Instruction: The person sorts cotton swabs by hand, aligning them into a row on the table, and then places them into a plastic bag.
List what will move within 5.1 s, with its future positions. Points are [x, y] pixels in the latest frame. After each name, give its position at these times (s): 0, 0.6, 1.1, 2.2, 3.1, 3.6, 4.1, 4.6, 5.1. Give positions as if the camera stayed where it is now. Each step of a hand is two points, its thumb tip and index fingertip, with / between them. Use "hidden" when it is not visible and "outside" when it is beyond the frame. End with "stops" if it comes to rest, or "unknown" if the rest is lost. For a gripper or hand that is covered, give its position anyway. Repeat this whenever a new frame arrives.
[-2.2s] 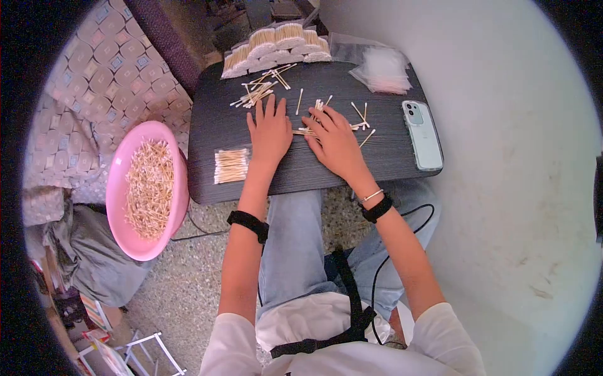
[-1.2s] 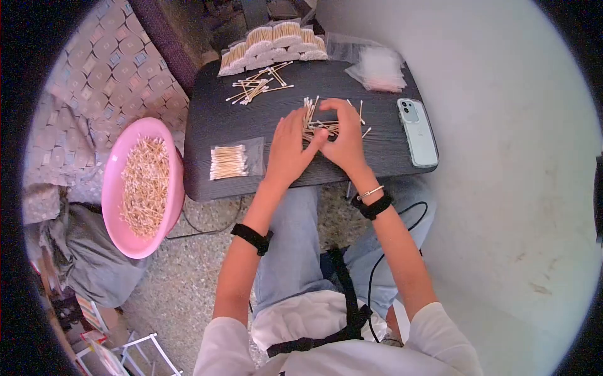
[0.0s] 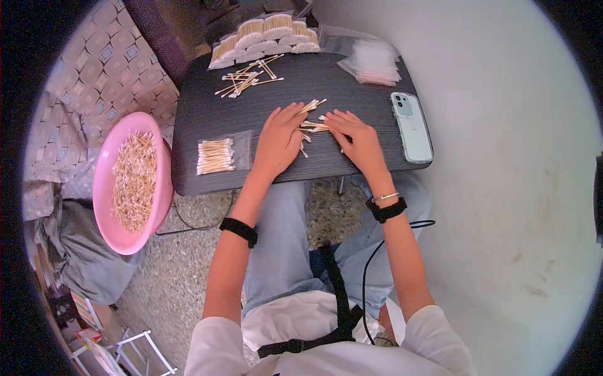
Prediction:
bunch of wooden cotton swabs: [316, 125] [308, 127] [324, 133] [326, 127] [314, 126] [306, 125] [298, 123] [301, 124] [301, 127]
left hand: [297, 131]/[306, 115] [291, 131]/[298, 116] [305, 139]/[314, 119] [307, 139]/[321, 115] [304, 134]/[308, 104] [272, 121]/[284, 99] [273, 119]/[285, 104] [278, 120]/[289, 109] [276, 118]/[286, 111]
right hand: [331, 131]/[327, 120] [353, 120]/[354, 112] [350, 118]/[348, 106] [364, 133]/[366, 129] [321, 103]/[312, 95] [300, 147]/[307, 130] [293, 139]/[301, 131] [303, 140]/[307, 135] [296, 142]/[301, 124]

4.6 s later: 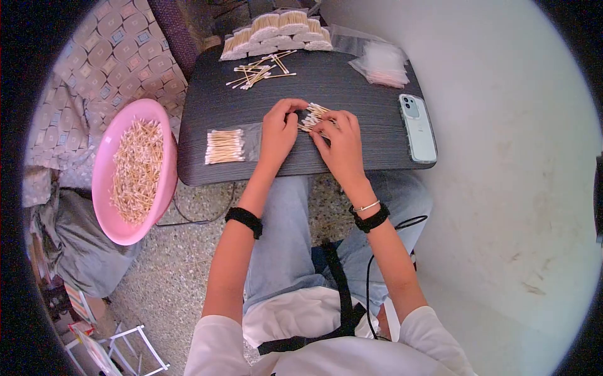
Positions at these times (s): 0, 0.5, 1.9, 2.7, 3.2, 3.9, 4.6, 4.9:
left hand: [291, 114]/[303, 104] [290, 112]/[299, 106] [316, 139]/[314, 109] [306, 126]/[310, 108] [309, 115]/[314, 107] [311, 107]/[312, 100] stops
right hand: [315, 134]/[320, 130] [308, 136]/[314, 119] [324, 125]/[317, 101] [319, 130]/[317, 112] [322, 116]/[322, 110] [317, 116]/[322, 106] [323, 109]/[325, 104] [323, 110]/[324, 106]

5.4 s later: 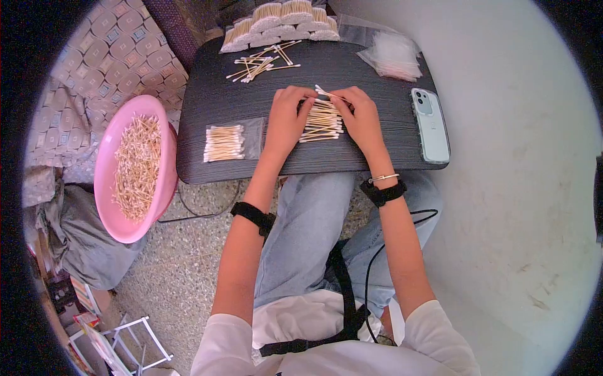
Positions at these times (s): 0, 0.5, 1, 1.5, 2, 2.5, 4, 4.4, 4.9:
left hand: [312, 101]/[312, 95] [314, 100]/[314, 96] [313, 100]/[317, 97] [303, 92]/[309, 89] [304, 92]/[309, 88] [308, 95]/[311, 90] [332, 111]/[330, 87] [331, 110]/[329, 90] [328, 105]/[325, 90]
right hand: [333, 100]/[331, 96] [336, 97]/[334, 94] [342, 95]/[335, 89] [348, 94]/[344, 89] [351, 95]/[345, 87] [329, 101]/[330, 92] [357, 88]/[356, 89] [359, 89]/[359, 88] [355, 92]/[355, 89]

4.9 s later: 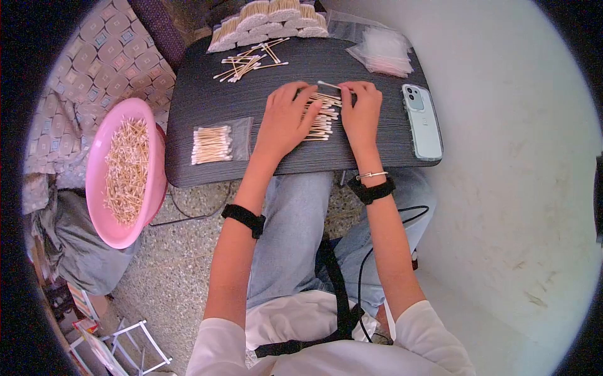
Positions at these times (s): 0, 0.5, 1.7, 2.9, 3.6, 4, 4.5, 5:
left hand: [316, 103]/[313, 87] [307, 106]/[314, 90] [313, 112]/[314, 101] [316, 106]/[312, 83] [322, 113]/[318, 90] [306, 102]/[311, 84] [305, 105]/[313, 89] [302, 117]/[302, 110]
right hand: [344, 88]/[344, 86] [325, 99]/[327, 92] [330, 100]/[330, 97] [336, 97]/[332, 81] [328, 95]/[321, 69] [333, 104]/[332, 79] [325, 109]/[321, 87] [328, 108]/[321, 97]

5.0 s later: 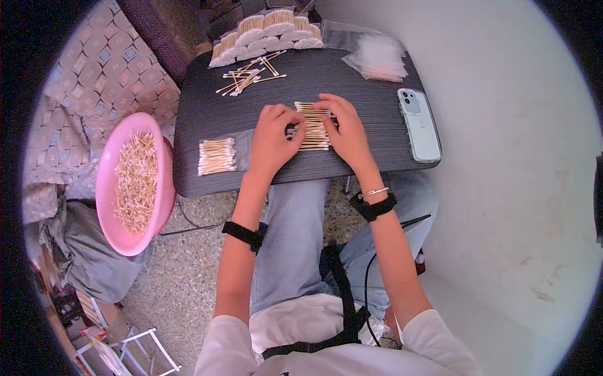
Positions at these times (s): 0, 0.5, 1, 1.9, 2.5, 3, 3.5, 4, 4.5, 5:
left hand: [301, 127]/[300, 120] [302, 130]/[298, 124] [304, 128]/[299, 123] [297, 128]/[291, 122] [297, 126]/[292, 121] [292, 127]/[292, 120] [297, 131]/[300, 121] [310, 136]/[311, 121] [299, 132]/[297, 125] [311, 134]/[311, 115]
right hand: [326, 117]/[318, 107] [323, 119]/[316, 111] [321, 119]/[317, 114] [314, 124]/[317, 120] [314, 124]/[319, 118] [314, 125]/[318, 119] [320, 115]/[324, 112] [326, 108]/[329, 108] [318, 120]/[323, 115] [328, 115]/[325, 109]

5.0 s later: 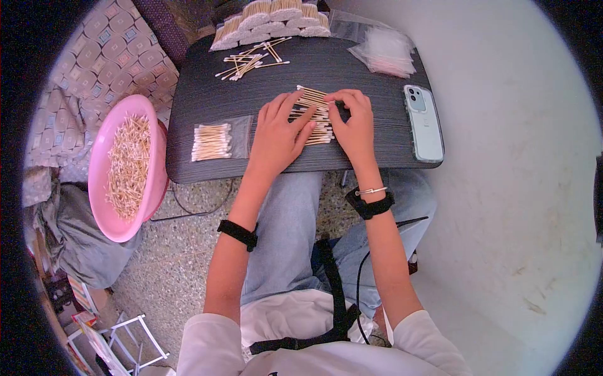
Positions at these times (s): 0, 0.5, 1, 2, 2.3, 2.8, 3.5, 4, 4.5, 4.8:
left hand: [311, 125]/[313, 105] [312, 119]/[302, 88] [289, 92]/[288, 79] [299, 138]/[301, 114] [290, 134]/[294, 113] [290, 132]/[291, 115] [299, 136]/[288, 103] [299, 139]/[300, 105] stops
right hand: [331, 106]/[328, 99] [322, 106]/[318, 84] [334, 92]/[345, 70] [321, 133]/[320, 125] [321, 127]/[324, 123] [320, 128]/[323, 123] [324, 142]/[333, 117] [326, 139]/[336, 114] [325, 139]/[333, 115] [321, 144]/[328, 124]

